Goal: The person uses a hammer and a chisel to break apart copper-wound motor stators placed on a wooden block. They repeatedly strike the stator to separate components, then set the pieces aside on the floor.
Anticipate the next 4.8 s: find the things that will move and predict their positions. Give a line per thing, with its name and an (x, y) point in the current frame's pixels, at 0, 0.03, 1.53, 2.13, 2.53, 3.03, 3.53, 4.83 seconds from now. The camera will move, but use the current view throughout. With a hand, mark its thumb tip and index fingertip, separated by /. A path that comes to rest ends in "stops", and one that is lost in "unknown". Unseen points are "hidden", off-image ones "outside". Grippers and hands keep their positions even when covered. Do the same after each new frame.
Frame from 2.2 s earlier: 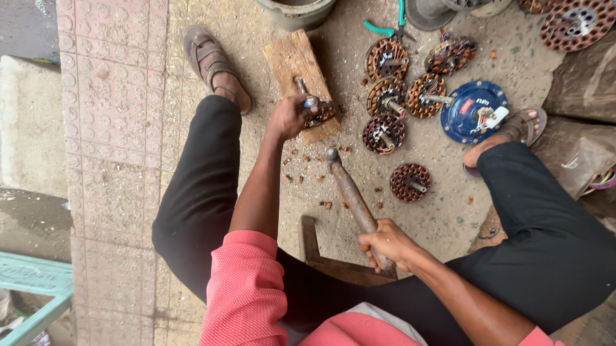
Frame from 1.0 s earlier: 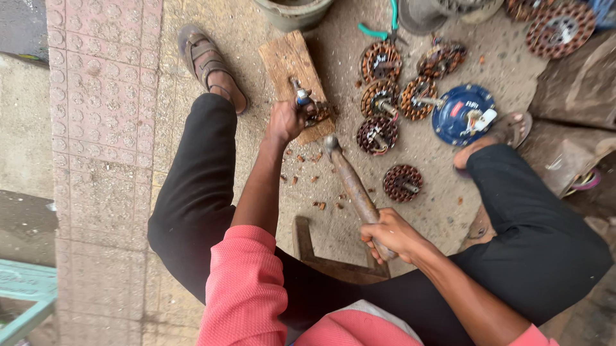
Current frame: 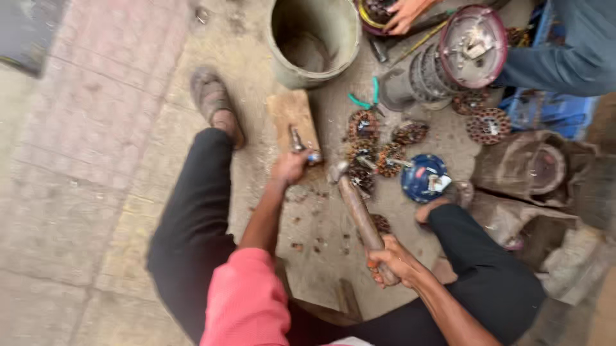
ball-peen hammer with wooden handle: (360, 217) (362, 214) (365, 180) (345, 200) (347, 179) (361, 199) (338, 215) (334, 215)
chisel with blue grip: (311, 158) (309, 154) (308, 149) (311, 151) (309, 142) (300, 143) (300, 135) (307, 128)
left hand: (303, 151)/(313, 142) (301, 152)/(311, 143) (302, 149)/(308, 138) (306, 149)/(314, 142) (303, 145)/(305, 145) (301, 143)/(300, 140) (304, 136)/(300, 132) (305, 131)/(305, 137)
right hand: (365, 247)/(367, 250) (373, 254)/(373, 256) (357, 235)/(360, 231) (344, 235)/(345, 231) (343, 229)/(347, 227) (367, 245)/(370, 244) (346, 251)/(351, 252) (340, 248)/(345, 252)

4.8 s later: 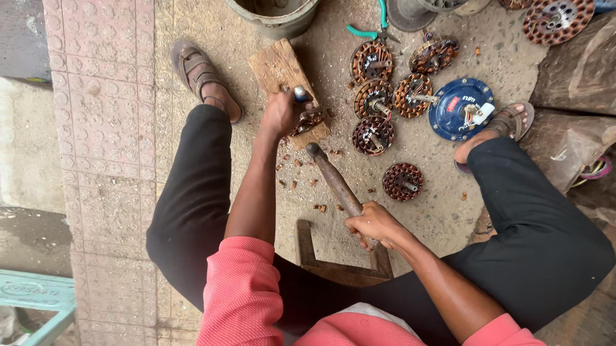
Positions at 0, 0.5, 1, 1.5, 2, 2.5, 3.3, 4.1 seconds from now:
ball-peen hammer with wooden handle: (341, 190) (339, 185) (365, 142) (431, 104) (351, 184) (362, 162) (376, 146) (351, 183)
chisel with blue grip: (300, 96) (297, 99) (296, 107) (311, 119) (275, 96) (291, 107) (300, 115) (313, 123)
left hand: (298, 100)/(302, 106) (295, 102)/(293, 106) (299, 111)/(304, 103) (306, 130)/(309, 109) (285, 111)/(282, 104) (299, 112)/(298, 108) (297, 114)/(299, 107) (306, 122)/(310, 110)
right hand: (350, 226)/(357, 229) (350, 223)/(356, 224) (386, 235)/(388, 232) (392, 227)/(403, 213) (364, 228)/(365, 225) (374, 225)/(373, 220) (381, 231)/(383, 222) (363, 222)/(364, 216)

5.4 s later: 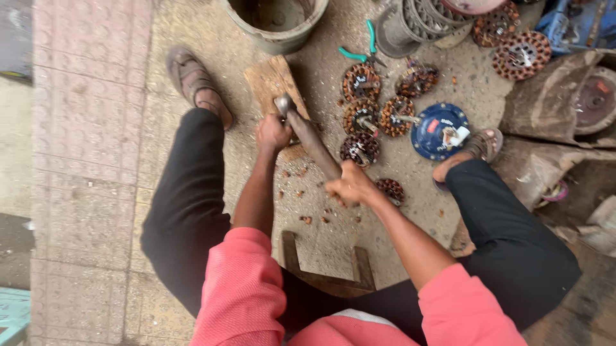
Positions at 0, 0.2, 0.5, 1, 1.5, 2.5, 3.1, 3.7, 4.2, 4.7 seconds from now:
ball-peen hammer with wooden handle: (313, 146) (322, 148) (366, 205) (340, 210) (348, 207) (374, 141) (360, 196) (354, 178) (401, 151) (397, 152)
chisel with blue grip: (283, 117) (282, 109) (294, 75) (276, 116) (283, 105) (306, 120) (319, 132) (298, 109) (297, 113) (294, 113)
copper-wound stator with steel shaft: (293, 136) (293, 136) (293, 136) (293, 136) (302, 126) (303, 134) stops
left hand: (289, 121)/(284, 120) (286, 119)/(284, 114) (301, 90)/(293, 100) (284, 130)/(281, 127) (292, 107)/(288, 109) (303, 122)/(308, 110) (307, 126)/(309, 122) (303, 118)/(299, 117) (298, 122)/(300, 114) (302, 121)/(302, 121)
right hand: (331, 190)/(334, 189) (344, 202)/(346, 199) (372, 246)/(376, 247) (352, 244)/(359, 250) (357, 243)/(361, 245) (347, 220)/(355, 213) (362, 226)/(360, 219) (368, 233)/(366, 227) (412, 283)/(397, 251) (400, 270)/(400, 252)

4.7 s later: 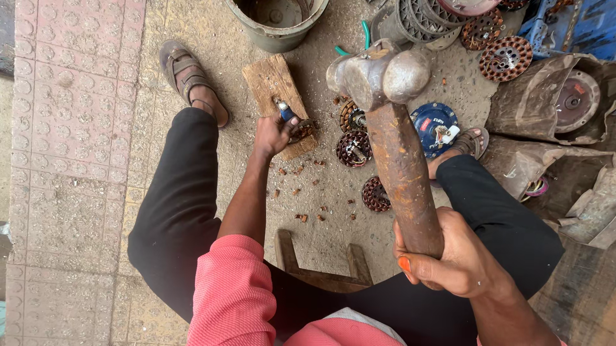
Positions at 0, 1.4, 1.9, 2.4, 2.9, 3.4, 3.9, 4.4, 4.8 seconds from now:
ball-peen hammer with wooden handle: (398, 149) (350, 180) (337, 174) (315, 209) (327, 191) (319, 195) (342, 188) (324, 170) (324, 169)
chisel with blue grip: (286, 112) (290, 133) (281, 111) (281, 107) (289, 113) (279, 107) (281, 119) (288, 121) (293, 123)
left hand: (294, 121)/(293, 121) (299, 132)/(291, 125) (292, 110)/(293, 109) (279, 123)/(274, 120) (287, 103)/(287, 100) (288, 111)/(285, 113) (288, 116)/(292, 114) (296, 134)/(293, 123) (289, 129)/(298, 119)
right hand: (403, 261)/(402, 245) (358, 225)/(360, 219) (347, 222)/(352, 224) (341, 237)/(344, 233) (345, 225)/(352, 223) (344, 228)/(348, 227) (349, 218)/(354, 216) (337, 217)/(343, 216) (331, 214)/(349, 198)

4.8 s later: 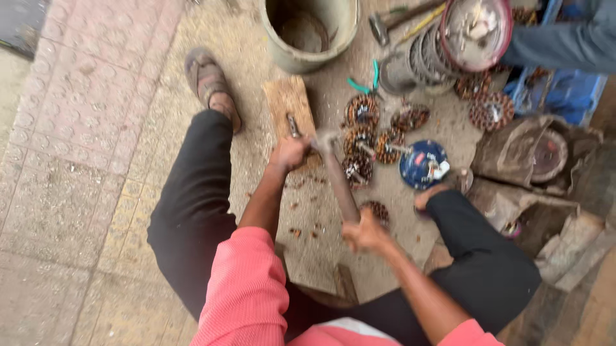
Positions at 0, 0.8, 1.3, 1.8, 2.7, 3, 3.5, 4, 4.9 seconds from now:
ball-peen hammer with wooden handle: (340, 186) (369, 184) (357, 186) (351, 186) (325, 220) (312, 229) (312, 224) (312, 213) (319, 200)
chisel with blue grip: (310, 142) (302, 136) (313, 148) (308, 144) (286, 120) (279, 122) (305, 97) (335, 126) (440, 83)
copper-wound stator with steel shaft: (307, 151) (307, 151) (307, 151) (307, 151) (307, 151) (292, 149) (328, 117) (352, 89) (352, 89)
copper-wound stator with silver center: (491, 111) (491, 111) (491, 111) (491, 111) (491, 111) (491, 111) (491, 111) (491, 111) (460, 100)
left hand: (305, 147)/(315, 140) (306, 142)/(306, 141) (308, 151)/(310, 142) (304, 149)/(304, 145) (286, 111)/(290, 116) (283, 135)/(272, 118) (301, 114)/(297, 106) (336, 134)/(322, 124) (439, 93)/(428, 83)
right hand: (343, 229)/(360, 216) (372, 237)/(373, 233) (353, 228)/(358, 228) (342, 221)/(344, 210) (337, 253)/(342, 254) (332, 261)/(338, 255) (331, 260)/(332, 254) (320, 250)/(323, 242) (342, 232)/(344, 228)

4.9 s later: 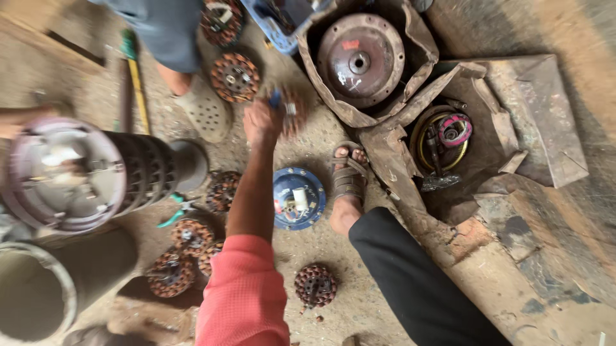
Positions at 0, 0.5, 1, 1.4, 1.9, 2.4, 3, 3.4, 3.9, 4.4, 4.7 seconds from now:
ball-peen hammer with wooden handle: (284, 317) (282, 307) (294, 331) (302, 305) (277, 315) (280, 249) (305, 227) (304, 210) (302, 241) (293, 265) (299, 257)
chisel with blue grip: (274, 100) (231, 256) (236, 303) (214, 286) (177, 286) (212, 277) (180, 287) (201, 288) (213, 279) (211, 273) (273, 306)
copper-wound stator with silver center: (287, 111) (219, 252) (217, 311) (215, 310) (206, 300) (206, 300) (206, 300) (200, 311) outside stops
left hand: (283, 106)/(267, 112) (229, 261)/(217, 269) (227, 307)/(228, 301) (215, 289)/(213, 287) (187, 284)/(179, 288) (219, 275)/(211, 276) (193, 295)/(182, 287) (200, 290)/(201, 277) (215, 278)/(212, 268) (217, 273)/(218, 270) (287, 307)/(224, 232)
right hand: (321, 335)/(325, 322) (308, 343)/(313, 329) outside/(326, 340) (332, 332)/(338, 321) (296, 339)/(306, 333) (286, 299)/(290, 300) (312, 252)/(305, 256) (321, 242)/(318, 246) (313, 271)/(316, 271) (298, 280)/(303, 284) (300, 264)/(300, 273)

